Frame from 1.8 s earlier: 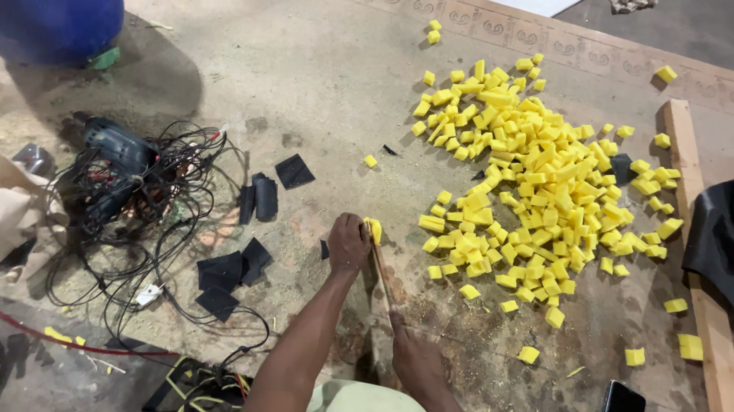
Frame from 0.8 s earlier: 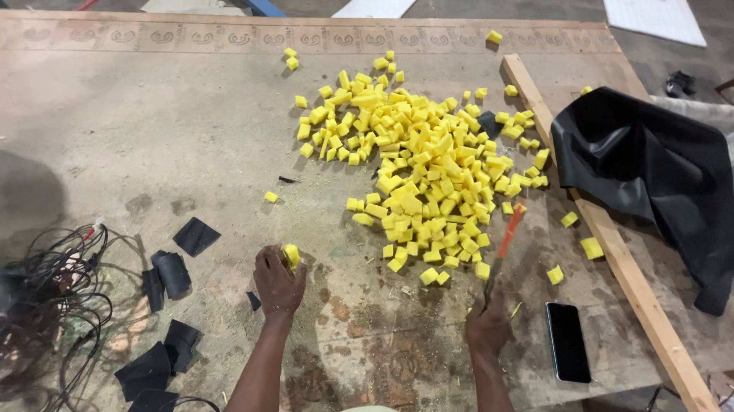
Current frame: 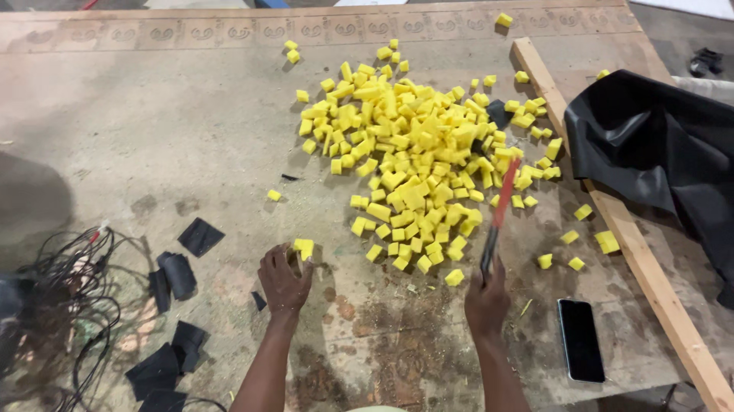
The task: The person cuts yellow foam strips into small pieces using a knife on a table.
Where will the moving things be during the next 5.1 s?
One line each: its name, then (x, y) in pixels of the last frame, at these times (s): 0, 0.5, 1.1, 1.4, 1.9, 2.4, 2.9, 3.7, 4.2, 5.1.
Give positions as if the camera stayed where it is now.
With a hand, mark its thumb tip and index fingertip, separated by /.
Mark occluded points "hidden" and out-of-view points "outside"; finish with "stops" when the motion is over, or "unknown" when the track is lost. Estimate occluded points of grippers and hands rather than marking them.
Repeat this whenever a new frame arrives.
long knife with red blade: (498, 220) (504, 271) (492, 271) (418, 258) (269, 245) (304, 292) (313, 303) (387, 224) (509, 248) (464, 230)
yellow foam piece: (303, 247) (327, 237) (327, 237) (327, 237) (327, 237) (327, 237) (327, 237) hidden hidden hidden
yellow foam piece: hidden hidden (297, 263) (294, 270) (289, 267) (298, 265) (301, 269) (298, 265) (305, 267) (380, 254)
left hand: (311, 260)/(288, 244) (421, 208)/(420, 188) (293, 258)/(281, 253) (283, 265)/(278, 260) (279, 282)/(272, 268) (282, 278)/(277, 272) (278, 281)/(271, 276) (293, 282)/(289, 272) (298, 282)/(295, 268) (354, 197)/(352, 181)
right hand: (477, 272)/(497, 254) (482, 315)/(498, 304) (476, 319)/(494, 302) (416, 317)/(424, 312) (299, 292)/(294, 267) (339, 337)/(325, 321) (352, 348)/(337, 332) (426, 255)/(420, 252) (479, 278)/(500, 262) (457, 277)/(468, 267)

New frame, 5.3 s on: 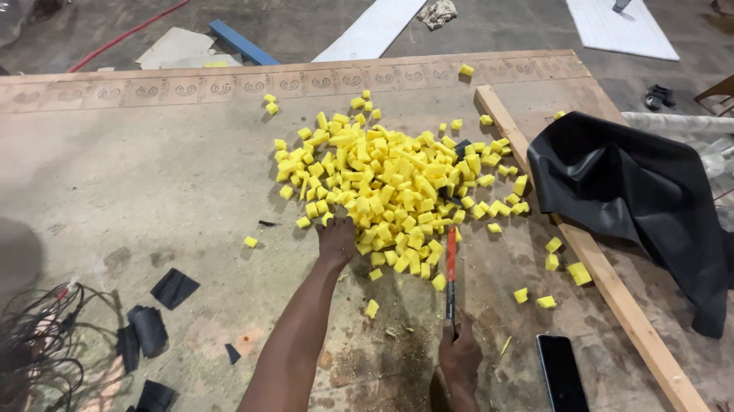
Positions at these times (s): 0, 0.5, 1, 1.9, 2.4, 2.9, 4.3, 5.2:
long knife with red blade: (451, 278) (448, 280) (303, 305) (209, 291) (211, 300) (236, 334) (446, 281) (448, 283)
yellow foam piece: hidden (243, 296) (228, 323) (226, 309) (224, 314) (221, 319) hidden hidden
left hand: (348, 236)/(348, 225) (244, 296)/(234, 301) (209, 320)/(205, 318) (218, 326)/(219, 312) (219, 325)/(215, 320) (216, 324)/(210, 326) (357, 209)/(345, 196) (284, 275)/(267, 276)
right hand: (447, 322)/(460, 310) (443, 327)/(456, 309) (330, 367)/(332, 338) (236, 339)/(232, 314) (239, 351)/(236, 333) (262, 389)/(252, 365) (435, 332)/(450, 320) (435, 327)/(449, 316)

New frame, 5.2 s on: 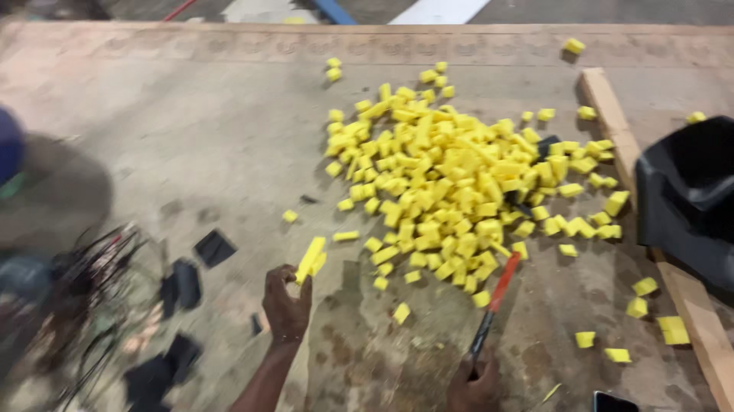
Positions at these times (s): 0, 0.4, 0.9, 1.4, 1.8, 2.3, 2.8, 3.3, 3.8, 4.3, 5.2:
long knife with red blade: (493, 307) (466, 310) (292, 320) (264, 291) (258, 285) (258, 295) (282, 323) (312, 369) (311, 331) (441, 351) (345, 373)
long yellow foam strip: (310, 259) (282, 312) (274, 320) (273, 318) (272, 315) (272, 312) (274, 319) (282, 317) (259, 294) (279, 299) (313, 308)
short yellow foam strip: (318, 264) (309, 302) (309, 302) (309, 302) (309, 302) (309, 302) (309, 302) (309, 302) (315, 301) hidden hidden
left hand: (309, 276)/(292, 275) (290, 326)/(273, 317) (270, 318)/(262, 305) (275, 320)/(266, 299) (277, 324)/(268, 300) (274, 324)/(264, 299) (273, 322)/(265, 306) (278, 320)/(268, 301) (264, 317)/(260, 315) (309, 298)/(304, 290) (307, 303)/(298, 290)
right hand: (470, 354)/(488, 344) (447, 369)/(466, 351) (310, 374)/(313, 345) (294, 346)/(288, 321) (289, 340)/(283, 318) (293, 353)/(284, 333) (313, 391)/(303, 367) outside (350, 386)/(338, 368) outside/(456, 404) outside

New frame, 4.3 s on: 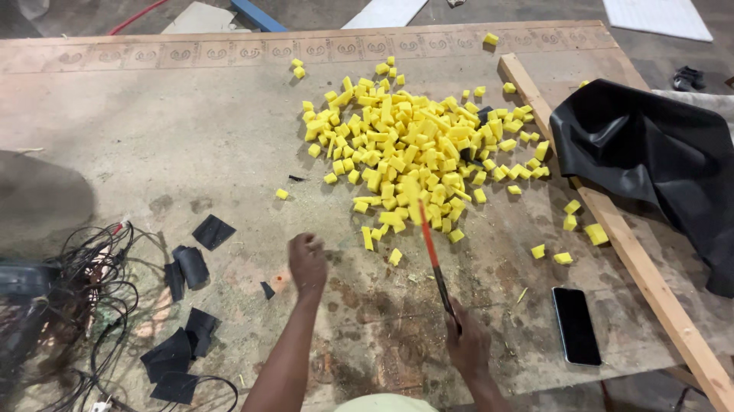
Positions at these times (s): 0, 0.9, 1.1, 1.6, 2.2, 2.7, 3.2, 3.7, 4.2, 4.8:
long knife with red blade: (435, 261) (357, 298) (360, 309) (296, 232) (300, 239) (303, 243) (308, 252) (328, 268) (365, 253) (479, 218)
long yellow foam strip: (297, 241) (325, 249) (320, 254) (311, 245) (317, 249) (318, 252) (318, 254) (319, 257) (303, 247) (308, 236)
left hand: (319, 240)/(313, 236) (316, 248)/(306, 239) (308, 255)/(301, 244) (302, 255)/(296, 244) (303, 254)/(298, 243) (304, 251)/(303, 248) (305, 254)/(304, 249) (301, 256)/(299, 245) (301, 249)/(294, 235) (381, 195)/(372, 176)
right hand: (447, 315)/(451, 296) (396, 355)/(388, 332) (392, 358)/(388, 335) (322, 276)/(316, 257) (330, 291)/(321, 272) (331, 298)/(323, 278) (336, 306)/(327, 287) (361, 317)/(354, 302) (397, 295)/(391, 287) (465, 257)/(472, 255)

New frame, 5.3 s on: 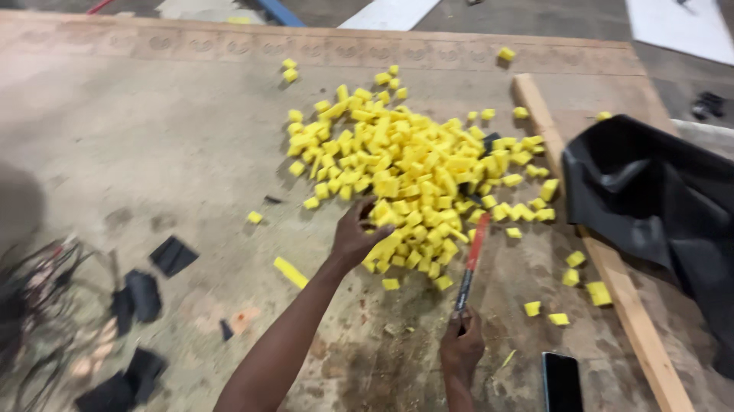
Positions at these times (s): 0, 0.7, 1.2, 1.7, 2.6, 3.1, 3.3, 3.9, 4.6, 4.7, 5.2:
long knife with red blade: (471, 263) (367, 283) (234, 288) (241, 300) (235, 290) (254, 320) (212, 286) (338, 298) (372, 314) (374, 317) (375, 319)
yellow foam piece: (384, 215) (243, 305) (239, 307) (239, 303) (242, 301) (239, 301) (238, 300) (248, 311) (253, 278) stops
left hand: (391, 229)/(375, 201) (255, 317)/(230, 295) (248, 313)/(231, 295) (243, 310)/(234, 296) (241, 313)/(237, 303) (242, 310)/(236, 306) (240, 313)/(232, 308) (241, 317)/(237, 303) (299, 308)/(298, 288) (313, 303)/(322, 286) (310, 330)/(314, 320)
right hand: (456, 314)/(465, 307) (372, 351)/(377, 342) (266, 341)/(268, 314) (283, 353)/(270, 335) (288, 346)/(272, 331) (306, 370)/(287, 357) (266, 331)/(246, 320) (364, 365)/(359, 346) (383, 380)/(392, 355) stops

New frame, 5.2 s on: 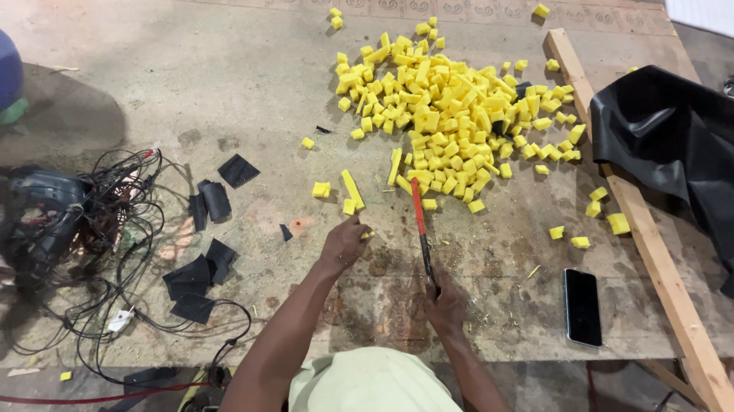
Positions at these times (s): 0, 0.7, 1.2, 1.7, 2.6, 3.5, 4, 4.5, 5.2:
long knife with red blade: (422, 232) (382, 255) (524, 249) (591, 225) (535, 230) (460, 200) (307, 212) (345, 244) (364, 229)
yellow foam piece: (321, 189) (338, 188) hidden hidden hidden hidden hidden hidden hidden
yellow foam piece: hidden hidden hidden hidden hidden (311, 224) (314, 226) (325, 218) (316, 224)
left hand: (367, 239)/(370, 232) (335, 194)/(335, 183) (389, 191)/(388, 182) (402, 201)/(394, 193) (570, 118)/(579, 111) (312, 234)/(303, 222) (317, 233)/(305, 225) (318, 229)/(316, 220) (320, 224)/(312, 218)
right hand: (430, 283)/(436, 264) (430, 281)/(427, 282) (508, 294)/(519, 290) (564, 267)/(576, 265) (523, 265)/(529, 266) (466, 256)/(470, 244) (338, 251)/(337, 234) (379, 287)/(369, 265) (405, 260)/(401, 251)

